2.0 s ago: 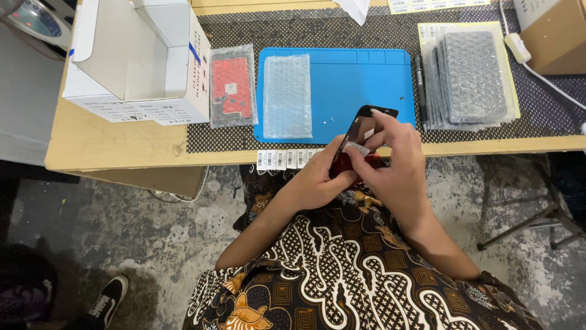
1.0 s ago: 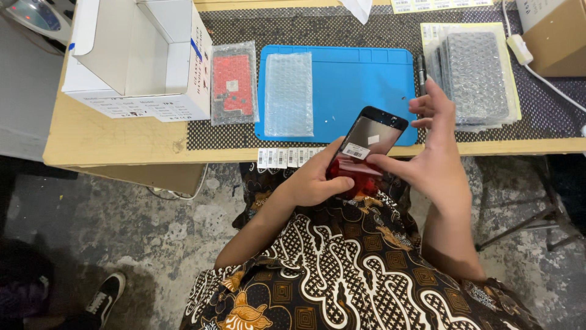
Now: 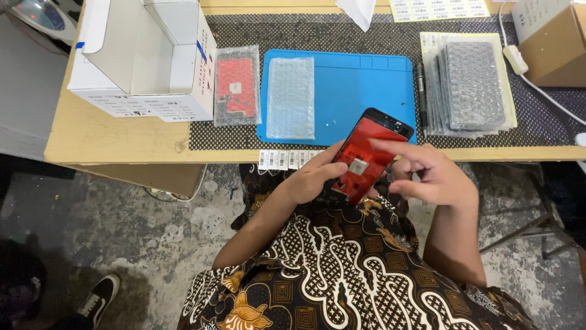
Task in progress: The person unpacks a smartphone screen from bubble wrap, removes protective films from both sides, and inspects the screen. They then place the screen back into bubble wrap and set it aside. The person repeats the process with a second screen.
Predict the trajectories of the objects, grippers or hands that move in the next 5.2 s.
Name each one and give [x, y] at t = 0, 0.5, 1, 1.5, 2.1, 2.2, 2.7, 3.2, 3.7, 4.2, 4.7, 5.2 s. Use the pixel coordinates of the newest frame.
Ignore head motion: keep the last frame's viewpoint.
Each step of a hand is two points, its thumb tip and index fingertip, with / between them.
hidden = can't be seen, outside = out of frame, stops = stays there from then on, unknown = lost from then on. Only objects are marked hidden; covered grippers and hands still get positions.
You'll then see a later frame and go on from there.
phone screen with red film: [367, 156] [361, 152] [369, 161] [352, 136] [342, 133] [342, 134] [336, 131] [350, 139] [358, 146] stops
pen with black grip: [422, 95] [422, 95] [422, 95] [422, 95] [422, 95] [422, 95] [387, 91] [430, 120] [428, 178] [424, 176] stops
left hand: [347, 168]/[368, 142] [346, 164]/[372, 145] [363, 177]/[384, 156] [338, 148]/[356, 129] [331, 153]/[333, 122] [332, 154]/[334, 123] [327, 153]/[329, 123] [345, 177]/[356, 133] [344, 180]/[359, 140] [344, 180]/[359, 146] [345, 177]/[358, 140] [345, 178]/[357, 138]
right hand: [390, 185]/[373, 140] [401, 141]/[402, 124] [381, 137]/[389, 130] [346, 155]/[352, 164] [369, 145]/[381, 120] [369, 144]/[378, 118] [393, 117]/[392, 89] [436, 129]/[424, 84] [392, 165]/[393, 163] [364, 162]/[374, 164] [363, 159]/[371, 163] [361, 158]/[372, 162]

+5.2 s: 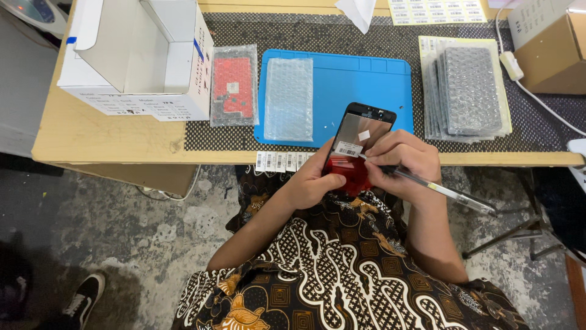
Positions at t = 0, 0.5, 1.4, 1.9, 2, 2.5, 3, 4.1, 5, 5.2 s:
phone screen with red film: [358, 146] [358, 146] [348, 142] [337, 135] [336, 135] [339, 137] [336, 137] [340, 134] [329, 108] [336, 102]
pen with black grip: [428, 184] [432, 185] [440, 153] [424, 79] [421, 68] [422, 96] stops
left hand: [343, 179]/[356, 140] [343, 179]/[356, 141] [333, 170]/[343, 133] [322, 164]/[325, 127] [322, 164]/[325, 127] [326, 168]/[329, 126] [319, 163]/[336, 125] [335, 163]/[345, 118] [330, 138]/[326, 100] [347, 136]/[329, 93]
right hand: [360, 160]/[371, 165] [362, 160]/[373, 167] [407, 138]/[411, 158] [396, 108]/[410, 76] [392, 108]/[408, 74] [376, 122]/[384, 103] [369, 173]/[365, 165] [383, 184]/[376, 183] [356, 166]/[369, 134] [354, 160]/[368, 123]

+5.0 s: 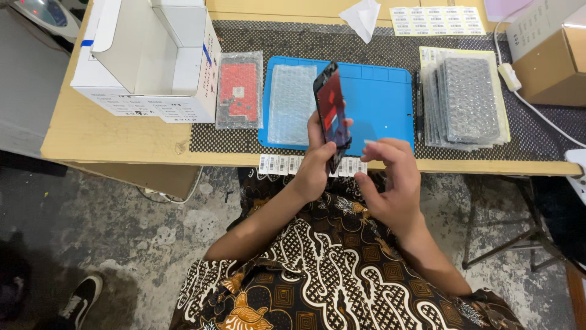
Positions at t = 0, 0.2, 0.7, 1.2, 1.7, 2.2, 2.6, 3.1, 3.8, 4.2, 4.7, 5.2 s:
phone screen with red film: [332, 115] [339, 108] [368, 112] [415, 104] [420, 111] [441, 116] [440, 107] [409, 122] [395, 152] [375, 157] [383, 166] [376, 133]
clear bubble wrap sleeve: [292, 105] [292, 105] [292, 105] [293, 98] [314, 123] [318, 139] [342, 153] [349, 151] [363, 159] [366, 158] [381, 167] [377, 131]
left hand: [333, 143]/[329, 106] [349, 142]/[332, 100] [386, 148]/[346, 89] [316, 131]/[296, 99] [326, 144]/[315, 109] [323, 163]/[323, 111] [343, 181]/[350, 119] [360, 172]/[353, 111] [379, 179]/[363, 118] [381, 180]/[361, 121] [368, 186]/[367, 132] [366, 149]/[366, 144]
right hand: [358, 170]/[371, 140] [355, 165]/[370, 129] [370, 148]/[371, 133] [403, 138]/[419, 119] [407, 146]/[428, 117] [422, 149]/[451, 109] [411, 137]/[446, 104] [405, 152]/[408, 137] [414, 164]/[399, 139] [391, 172]/[401, 149] [426, 161]/[427, 144] [382, 180]/[391, 137]

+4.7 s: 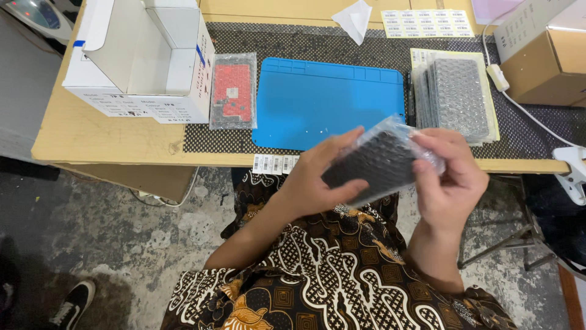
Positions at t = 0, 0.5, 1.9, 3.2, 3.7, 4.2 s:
phone screen with red film: [375, 164] [369, 133] [463, 92] [461, 101] stops
clear bubble wrap sleeve: [374, 165] [370, 130] [463, 92] [461, 101] stops
phone screen with red film: [233, 92] [233, 92] [233, 92] [247, 98] [253, 100] [264, 104]
clear bubble wrap sleeve: [233, 90] [233, 90] [233, 90] [248, 97] [255, 98] [265, 102]
left hand: [362, 185]/[360, 131] [359, 148]/[359, 144] [444, 171]/[456, 130] [253, 141]/[270, 122] [271, 123]/[244, 99] [269, 128]/[252, 98]
right hand: [418, 160]/[419, 142] [376, 179]/[384, 137] [476, 120]/[475, 105] [371, 134]/[366, 136] [370, 133]/[364, 134] [330, 136]/[325, 129]

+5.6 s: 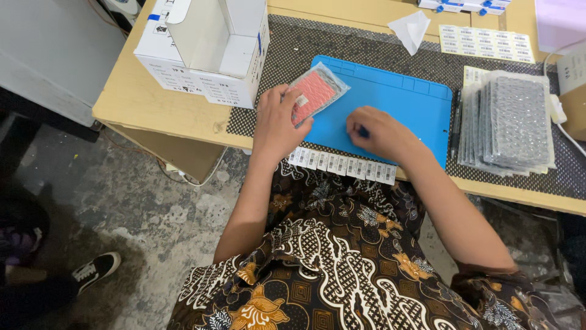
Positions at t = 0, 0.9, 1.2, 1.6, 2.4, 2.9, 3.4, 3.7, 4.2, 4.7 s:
phone screen with red film: [309, 96] [310, 97] [310, 97] [312, 97] [310, 99] [312, 102] [356, 113] [358, 120] [358, 128] [365, 128]
clear bubble wrap sleeve: [311, 94] [312, 95] [312, 95] [314, 95] [312, 98] [314, 101] [358, 112] [360, 119] [360, 128] [366, 129]
left hand: [310, 120]/[300, 95] [310, 122]/[300, 95] [309, 123]/[299, 95] [308, 123]/[299, 96] [312, 120]/[294, 93] [311, 121]/[293, 88] [338, 141]/[351, 95] [347, 143]/[354, 103] [344, 150]/[351, 108] [343, 154]/[349, 100]
right hand: [351, 136]/[352, 130] [356, 133]/[355, 129] [379, 123]/[369, 131] [448, 156]/[438, 157] [554, 216]/[544, 212] [469, 198]/[463, 196] [403, 131]/[400, 125] [394, 130]/[391, 126] [380, 139]/[373, 139] [392, 138]/[391, 150]

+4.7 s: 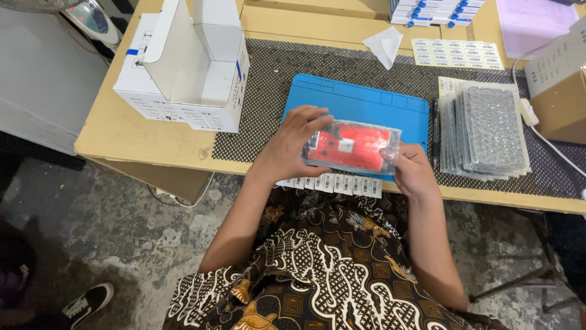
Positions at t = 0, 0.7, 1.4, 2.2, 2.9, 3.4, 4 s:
phone screen with red film: [350, 147] [351, 147] [371, 139] [357, 147] [363, 148] [360, 150] [368, 148]
left hand: [332, 171]/[332, 119] [325, 169]/[331, 117] [321, 162]/[323, 113] [328, 171]/[328, 120] [329, 172]/[329, 122] [341, 173]/[359, 119] [332, 167]/[356, 120]
right hand: [378, 152]/[378, 164] [378, 151]/[377, 163] [409, 135]/[398, 142] [386, 146]/[377, 155] [399, 147]/[390, 158] [390, 151]/[385, 165] [403, 148]/[395, 155]

